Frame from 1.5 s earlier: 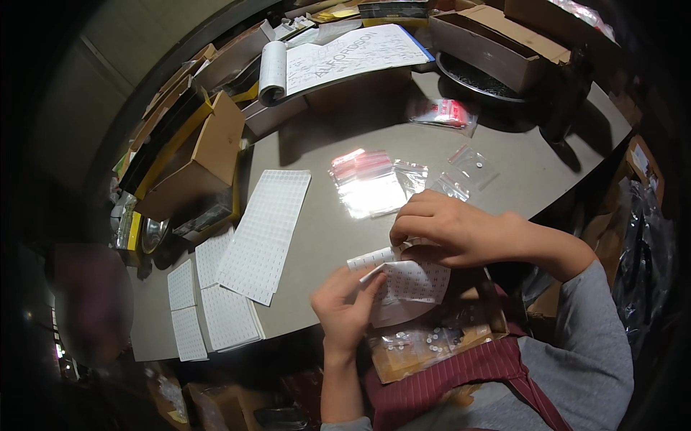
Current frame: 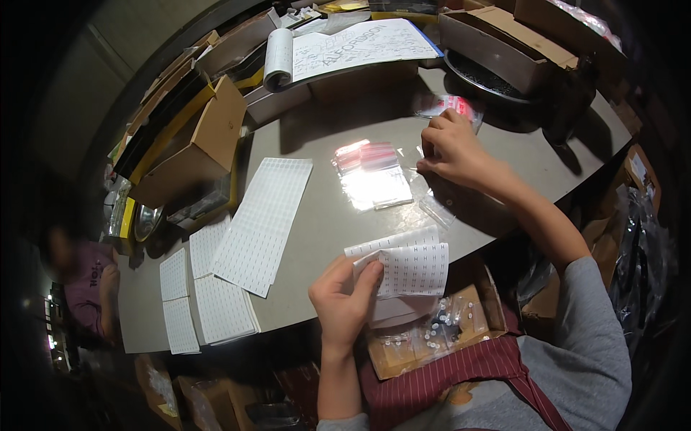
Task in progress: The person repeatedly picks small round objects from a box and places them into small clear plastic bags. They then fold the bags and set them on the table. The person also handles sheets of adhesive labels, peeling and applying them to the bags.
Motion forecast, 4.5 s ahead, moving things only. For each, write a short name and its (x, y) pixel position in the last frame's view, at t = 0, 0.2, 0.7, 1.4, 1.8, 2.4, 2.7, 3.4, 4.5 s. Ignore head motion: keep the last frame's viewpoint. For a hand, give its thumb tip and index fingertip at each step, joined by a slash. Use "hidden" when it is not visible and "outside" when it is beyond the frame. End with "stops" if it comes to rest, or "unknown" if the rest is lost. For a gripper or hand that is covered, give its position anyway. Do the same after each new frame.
folded white label sheets: (406, 275) (402, 275) (400, 271) (401, 272) (399, 271) (401, 271) (398, 271) (354, 281) (422, 264)
small clear zip bag: (415, 165) (419, 162) (419, 162) (421, 159) (422, 158) (423, 158) (423, 158) (426, 193) hidden
small clear zip bag: (441, 205) (441, 205) (441, 205) (441, 205) (441, 205) (441, 205) (441, 205) (459, 210) hidden
left hand: (376, 266)/(373, 259) (371, 267)/(369, 260) (370, 268)/(365, 261) (369, 268)/(365, 260) (369, 267)/(365, 256) (368, 266)/(364, 257) (365, 265)/(362, 259) (305, 292)/(303, 281) (394, 257)/(393, 255)
right hand: (422, 160)/(430, 150) (420, 219)/(425, 204) (446, 233)/(439, 218) (426, 168)/(432, 155) (408, 157)/(412, 146) (448, 249)/(436, 238) (477, 160)/(479, 157) (461, 220)/(434, 203) (387, 161)/(403, 148)

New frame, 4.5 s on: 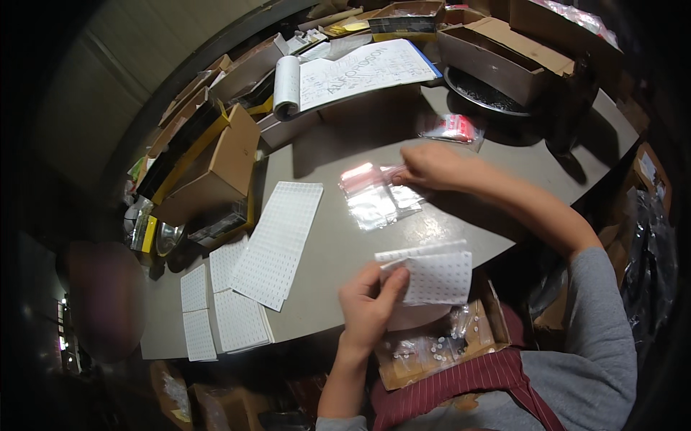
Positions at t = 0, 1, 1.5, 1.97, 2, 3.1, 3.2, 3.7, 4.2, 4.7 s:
folded white label sheets: (428, 280) (421, 276) (421, 277) (421, 279) (422, 278) (417, 280) (420, 278) (422, 286) (423, 295) (425, 283)
small clear zip bag: hidden hidden (413, 164) (428, 157) stops
small clear zip bag: hidden hidden (425, 172) (450, 196) (450, 196) (445, 202) (447, 201) (453, 188) stops
left hand: (400, 273)/(400, 272) (394, 269)/(393, 271) (395, 270)/(393, 270) (393, 270)/(392, 269) (393, 270)/(392, 269) (388, 271)/(385, 266) (389, 273)/(387, 267) (398, 277)/(395, 268) stops
right hand: (397, 180)/(413, 167) (395, 191)/(385, 184) (422, 145)/(400, 128) (453, 172)/(445, 160) (454, 172)/(446, 162) (447, 193)/(448, 186) (446, 197)/(452, 187) (423, 254)/(412, 242) (425, 270)/(416, 258) (465, 189)/(468, 182)

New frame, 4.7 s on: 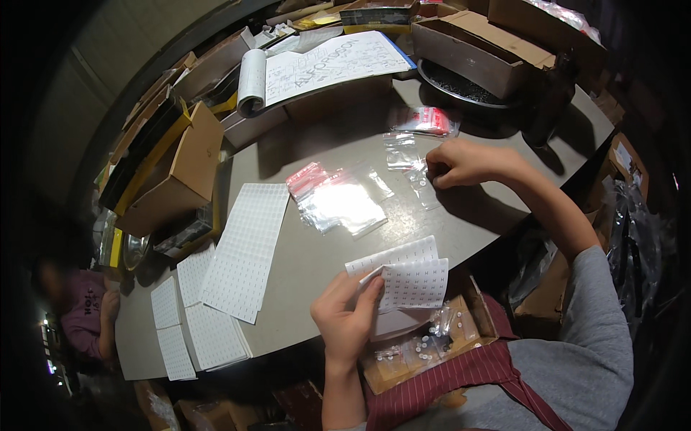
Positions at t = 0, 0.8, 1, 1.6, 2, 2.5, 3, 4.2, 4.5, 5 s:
folded white label sheets: (405, 284) (409, 282) (407, 282) (390, 280) (393, 285) (391, 283) (390, 280) (333, 318) (383, 303) (395, 293)
small clear zip bag: (424, 185) (415, 180) (415, 180) (415, 180) (415, 180) (415, 180) (415, 180) (414, 324) hidden hidden
left hand: (376, 282)/(374, 269) (382, 280)/(380, 272) (381, 279)/(379, 270) (362, 269)/(364, 269) (350, 265)/(357, 270) (363, 269)/(361, 272) (359, 270)/(356, 272) (291, 326)/(288, 316) (363, 301)/(355, 296) (378, 295)/(377, 287)
right hand: (440, 183)/(442, 175) (423, 137)/(417, 126) (396, 225)/(392, 211) (424, 263)/(401, 231) (421, 259)/(406, 233) (424, 252)/(415, 239) (435, 226)/(426, 215) (451, 321)/(425, 315) (417, 276)/(384, 259) (397, 270)/(371, 259)

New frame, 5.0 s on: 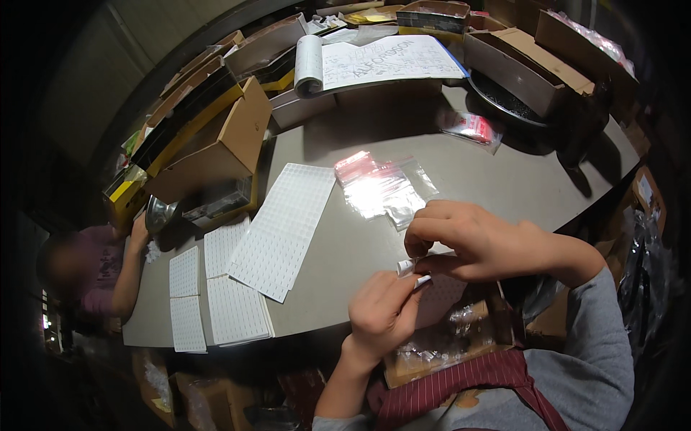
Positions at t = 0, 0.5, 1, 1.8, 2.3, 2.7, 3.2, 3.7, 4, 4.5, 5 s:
small clear zip bag: hidden (406, 207) (406, 207) (407, 198) (444, 235) stops
left hand: (415, 286)/(417, 278) (412, 269)/(402, 272) (410, 271)/(405, 264) (411, 267)/(400, 271) (409, 273)/(402, 273) (418, 281)/(414, 277) (418, 285)/(412, 281) (418, 282)/(416, 277) (419, 283)/(416, 280) (417, 281)/(415, 283) (412, 279)/(407, 281)
right hand: (439, 263)/(418, 248) (415, 172)/(416, 166) (421, 177)/(425, 163) (398, 182)/(410, 166) (433, 193)/(426, 171) (452, 222)/(443, 205) (417, 265)/(412, 251) (417, 188)/(414, 183) (408, 187)/(415, 181) (403, 179)/(416, 164) (415, 171)/(419, 163)

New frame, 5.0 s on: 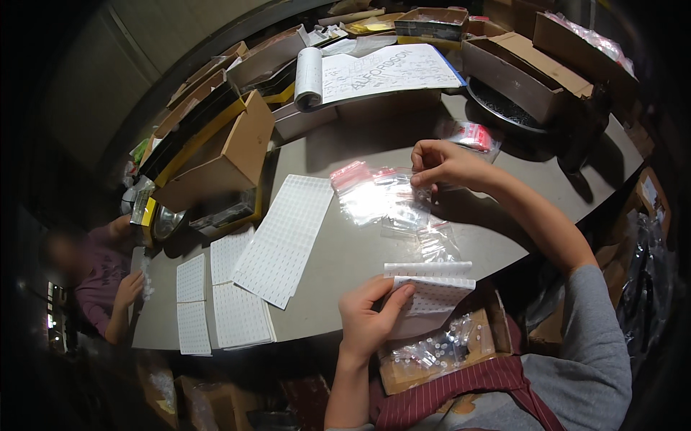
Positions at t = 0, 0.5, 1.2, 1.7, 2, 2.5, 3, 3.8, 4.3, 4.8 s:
folded white label sheets: (430, 293) (426, 296) (421, 296) (422, 297) (422, 303) (412, 305) (410, 315) (408, 306) (410, 288) (413, 293)
small clear zip bag: (410, 207) (415, 209) (457, 210) (457, 210) (457, 210) (457, 210) (457, 210) (457, 210) (457, 210) (448, 206)
small clear zip bag: hidden hidden (429, 185) (452, 177) stops
left hand: (409, 287)/(404, 290) (405, 288)/(400, 286) (392, 291)/(392, 281) (394, 284)/(393, 290) (395, 290)/(393, 296) (381, 292)/(380, 303) (383, 306)/(381, 302) (380, 298)/(378, 297) (378, 276)/(378, 281) (383, 275)/(383, 281)
right hand: (413, 181)/(417, 173) (420, 177)/(412, 166) (425, 177)/(427, 182) (466, 279)/(457, 265) (455, 283)/(450, 270) (456, 258)/(451, 244) (451, 245)/(452, 234) (448, 291)/(440, 274) (462, 258)/(453, 243) (454, 199)/(458, 198)

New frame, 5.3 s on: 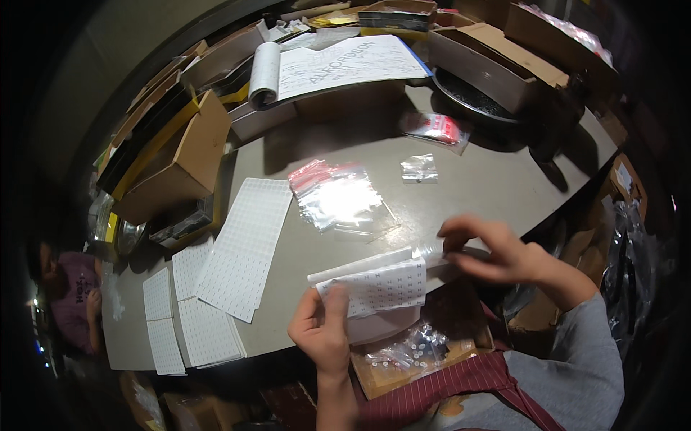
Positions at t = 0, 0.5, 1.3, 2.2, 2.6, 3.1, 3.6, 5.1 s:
small clear zip bag: (419, 168) (419, 168) (419, 168) (419, 168) (419, 168) (419, 168) (419, 206) (426, 194)
left hand: (338, 288)/(341, 285) (340, 287)/(341, 287) (326, 297)/(329, 292) (335, 293)/(336, 289) (343, 287)/(343, 293) (342, 286)/(343, 292) (341, 289)/(340, 292) (342, 294)/(341, 295)
right hand: (453, 255)/(442, 230) (441, 209)/(443, 198) (445, 267)/(428, 211) (437, 177)/(454, 182) (418, 281)/(399, 261) (418, 265)/(409, 252) (432, 201)/(422, 173) (430, 183)/(423, 162)

